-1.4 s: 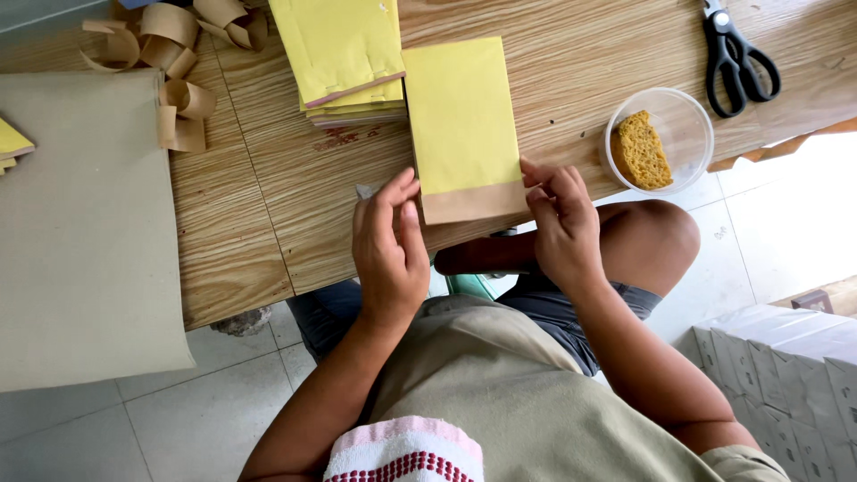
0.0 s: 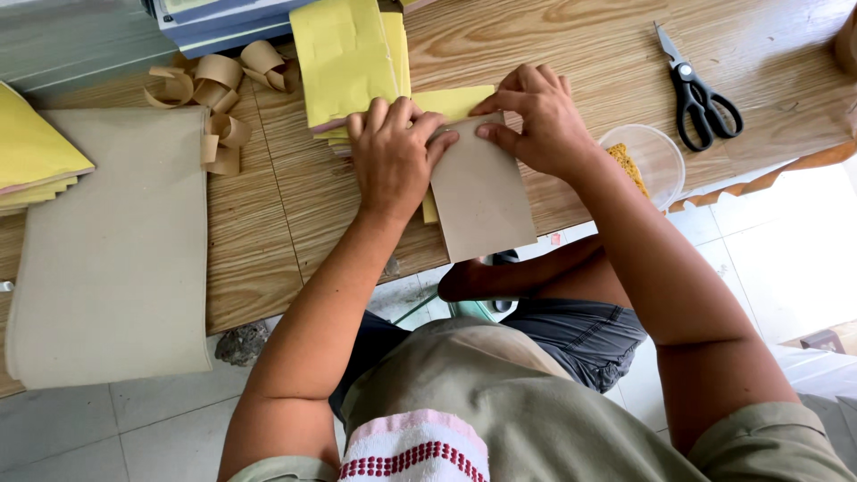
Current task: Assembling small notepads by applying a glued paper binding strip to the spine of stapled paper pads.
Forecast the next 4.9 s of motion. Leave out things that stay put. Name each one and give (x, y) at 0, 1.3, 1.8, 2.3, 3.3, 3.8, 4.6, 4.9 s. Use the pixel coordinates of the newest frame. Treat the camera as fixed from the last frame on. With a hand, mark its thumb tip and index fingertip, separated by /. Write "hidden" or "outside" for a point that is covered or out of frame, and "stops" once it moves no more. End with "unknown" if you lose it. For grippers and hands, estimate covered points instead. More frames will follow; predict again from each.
yellow-covered paper pad: (479, 187) (483, 191) (475, 186) (569, 141) outside stops
brown paper binding strip: (466, 122) (460, 127) (462, 125) (557, 93) hidden hidden hidden hidden
brown paper binding strip: (228, 130) (228, 130) (228, 130) (228, 130) (254, 103) (272, 84) (674, 179) (642, 177)
left hand: (460, 134)/(441, 120) (462, 171)/(441, 110) (460, 171)/(421, 151) (363, 170)/(341, 158) (249, 132)/(234, 109) (286, 92)/(270, 102) (682, 155)/(651, 166) (647, 162)/(631, 145)
right hand: (478, 130)/(475, 109) (480, 160)/(481, 118) (454, 265)/(463, 182) (627, 139)/(649, 171) (563, 39)/outside (530, 165)/(567, 88) (699, 197)/(683, 200) (652, 195)/(667, 166)

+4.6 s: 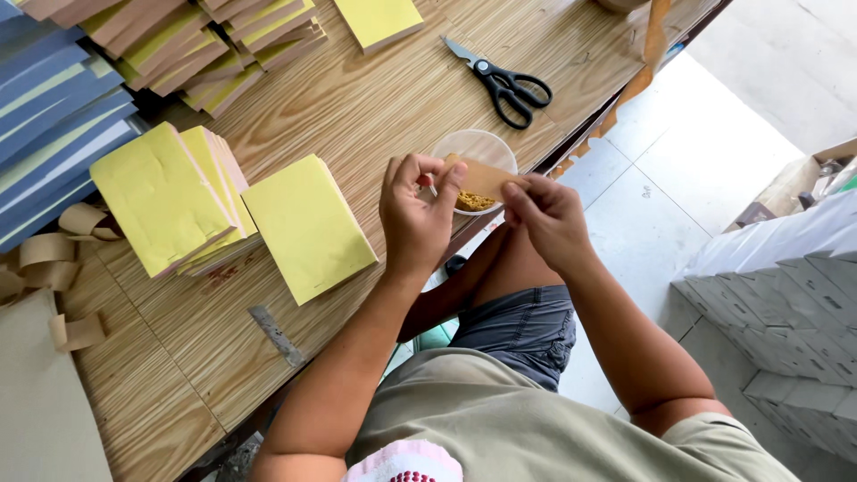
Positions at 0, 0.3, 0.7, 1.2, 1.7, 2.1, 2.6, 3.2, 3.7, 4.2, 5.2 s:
brown paper binding strip: (482, 178) (471, 179) (480, 180) (506, 196) (514, 177) (478, 181) (471, 182) (474, 197) (368, 297) (327, 289) (325, 284)
left hand: (460, 165)/(445, 182) (461, 169)/(439, 162) (487, 205)/(469, 164) (523, 205)/(520, 180) (489, 173)/(480, 187) (466, 171)/(449, 173) (484, 218)/(463, 160) (476, 212)/(467, 169) (356, 315)/(343, 298) (304, 303)/(287, 299) (301, 295)/(296, 292)
right hand: (510, 184)/(501, 191) (485, 192)/(483, 163) (482, 195)/(478, 166) (532, 189)/(514, 180) (525, 187)/(535, 164) (491, 191)/(497, 174) (477, 192)/(483, 164) (492, 197)/(487, 177) (423, 275)/(420, 253) (369, 263)/(378, 242) (367, 257)/(375, 237)

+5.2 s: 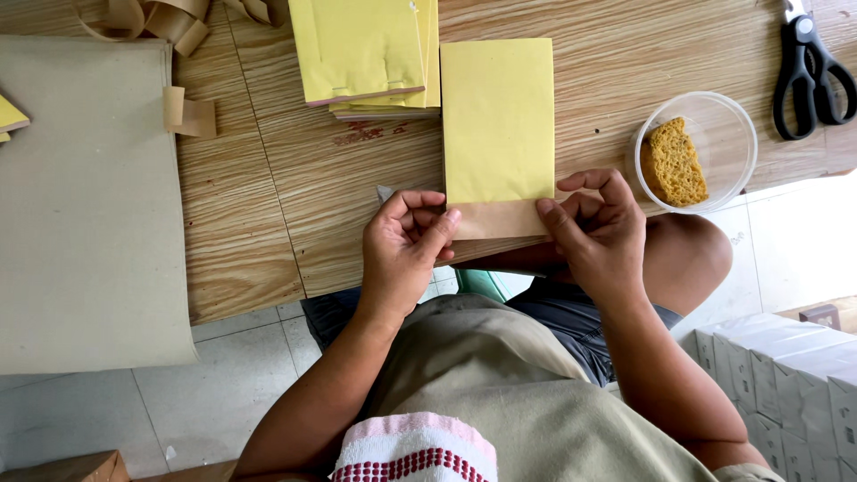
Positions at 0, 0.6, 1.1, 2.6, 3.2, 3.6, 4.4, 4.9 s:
yellow-covered paper pad: (498, 134) (498, 129) (496, 130) (508, 182) (501, 184) (506, 192) (504, 187) (516, 192)
brown paper binding strip: (499, 220) (504, 215) (502, 215) (499, 108) (498, 113) (499, 122) (498, 123) (494, 143)
left hand: (456, 210)/(443, 199) (495, 201)/(442, 168) (454, 187)/(443, 174) (489, 124)/(473, 106) (484, 126)/(445, 116) (492, 169)/(470, 118) (501, 168)/(456, 143) (504, 195)/(449, 137)
right hand: (543, 204)/(563, 185) (550, 178)/(574, 149) (548, 187)/(569, 150) (515, 118)/(517, 96) (519, 118)/(527, 100) (511, 161)/(523, 105) (506, 177)/(539, 112) (501, 298)/(493, 255)

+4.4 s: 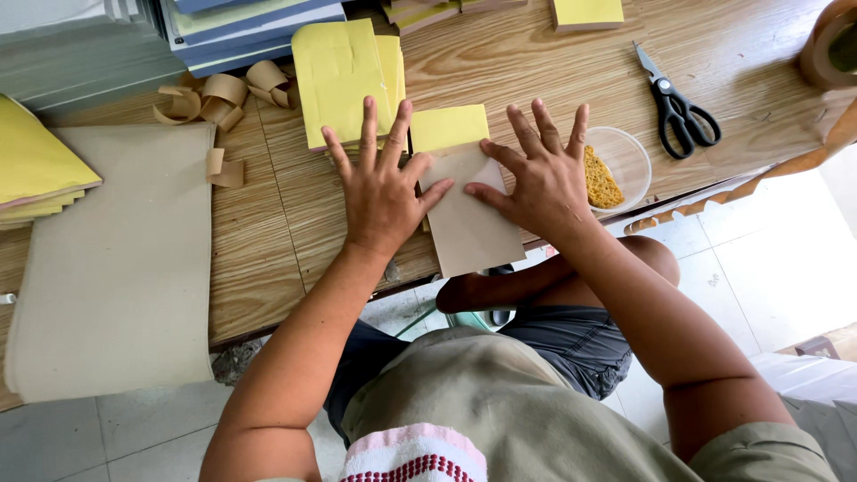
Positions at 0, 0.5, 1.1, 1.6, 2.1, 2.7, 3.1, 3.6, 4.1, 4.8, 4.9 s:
yellow-covered paper pad: (470, 209) (477, 206) outside outside stops
brown paper binding strip: (177, 104) (177, 104) (177, 104) (177, 104) (212, 57) (614, 184) (607, 183) (642, 209) (631, 164) (613, 199) (622, 212)
left hand: (459, 179)/(426, 167) (462, 194)/(420, 164) (313, 220)/(300, 205) (180, 171)/(170, 150) (218, 82)/(207, 90) (627, 169)/(633, 150) (613, 216)/(626, 156) (625, 233)/(655, 184) (646, 170)/(629, 171) (609, 216)/(615, 174) (609, 210)/(620, 186)
right hand: (465, 188)/(482, 143) (470, 273)/(462, 244) outside (606, 47)/outside (571, 173)/(588, 112) (644, 193)/(653, 166) (614, 184)/(626, 163) (665, 216)/(670, 202) (647, 191)/(670, 163) (633, 207)/(643, 184) (642, 217)/(652, 193)

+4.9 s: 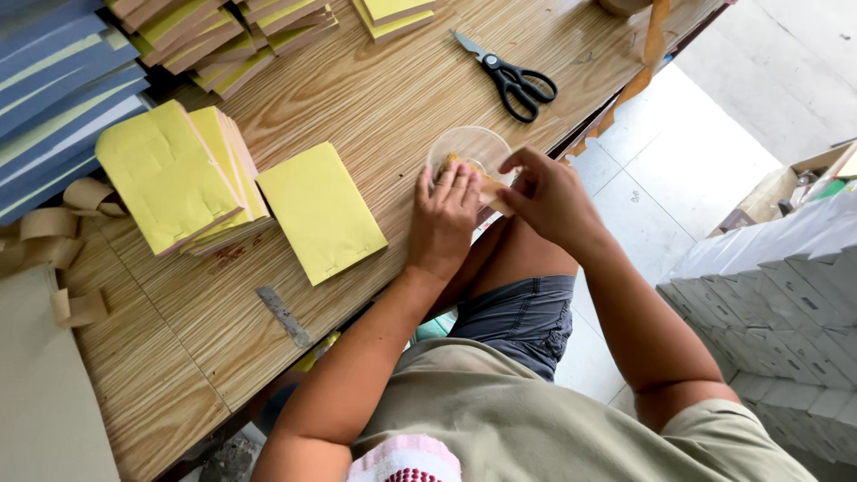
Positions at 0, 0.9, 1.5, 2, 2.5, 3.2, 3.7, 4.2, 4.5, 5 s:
yellow-covered paper pad: (321, 213) (321, 213) (321, 213) (321, 213) (321, 213) (320, 206) (326, 224) (335, 241) (363, 253) (365, 251)
brown paper binding strip: (493, 194) (370, 290) (366, 269) (366, 268) (367, 266) (362, 262) (366, 277) (340, 215) (323, 202) (328, 201)
left hand: (479, 199)/(479, 174) (327, 300)/(323, 297) (317, 275)/(304, 278) (315, 273)/(307, 274) (314, 271)/(305, 271) (308, 256)/(286, 250) (340, 306)/(302, 269) (302, 240)/(299, 211) (303, 215)/(301, 210) (315, 217)/(280, 226)
right hand: (505, 196)/(505, 172) (388, 276)/(389, 252) (379, 246)/(392, 222) (379, 244)/(392, 220) (379, 240)/(388, 217) (377, 230)/(381, 212) (412, 252)/(383, 230) (351, 212)/(328, 204) (330, 201)/(323, 195) (331, 206)/(339, 183)

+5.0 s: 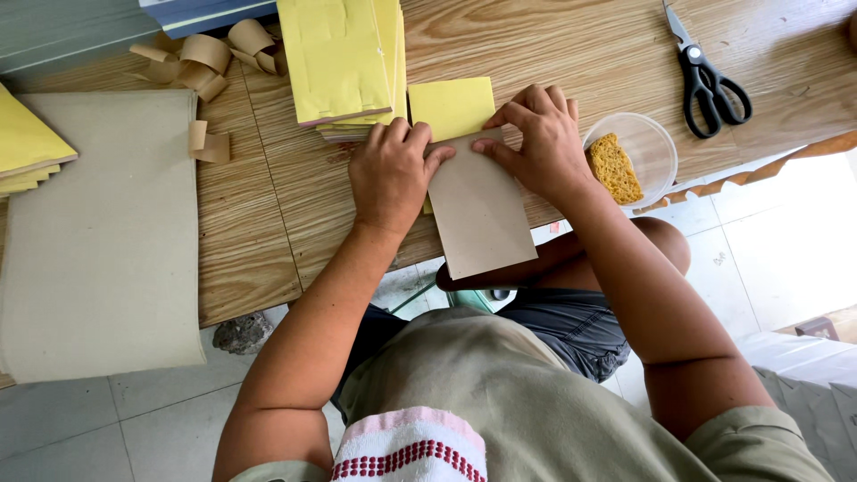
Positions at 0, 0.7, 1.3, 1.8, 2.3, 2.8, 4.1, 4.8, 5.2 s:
yellow-covered paper pad: (481, 204) (475, 203) (473, 196) (665, 93) outside hidden outside stops
brown paper binding strip: (463, 139) (458, 138) (464, 139) (574, 64) hidden hidden hidden hidden hidden
brown paper binding strip: (209, 143) (209, 143) (209, 143) (209, 143) (209, 143) hidden (620, 166) (653, 184) (711, 145)
left hand: (454, 151)/(420, 146) (455, 189)/(407, 136) (467, 197)/(429, 132) (356, 162)/(353, 147) (306, 169)/(308, 158) (212, 156)/(218, 150) (622, 151)/(637, 119) (634, 186)/(655, 163) (710, 164)/(706, 156)
right hand: (473, 146)/(488, 126) (478, 172)/(507, 105) (445, 303)/(453, 223) (723, 74)/(731, 81) outside unknown

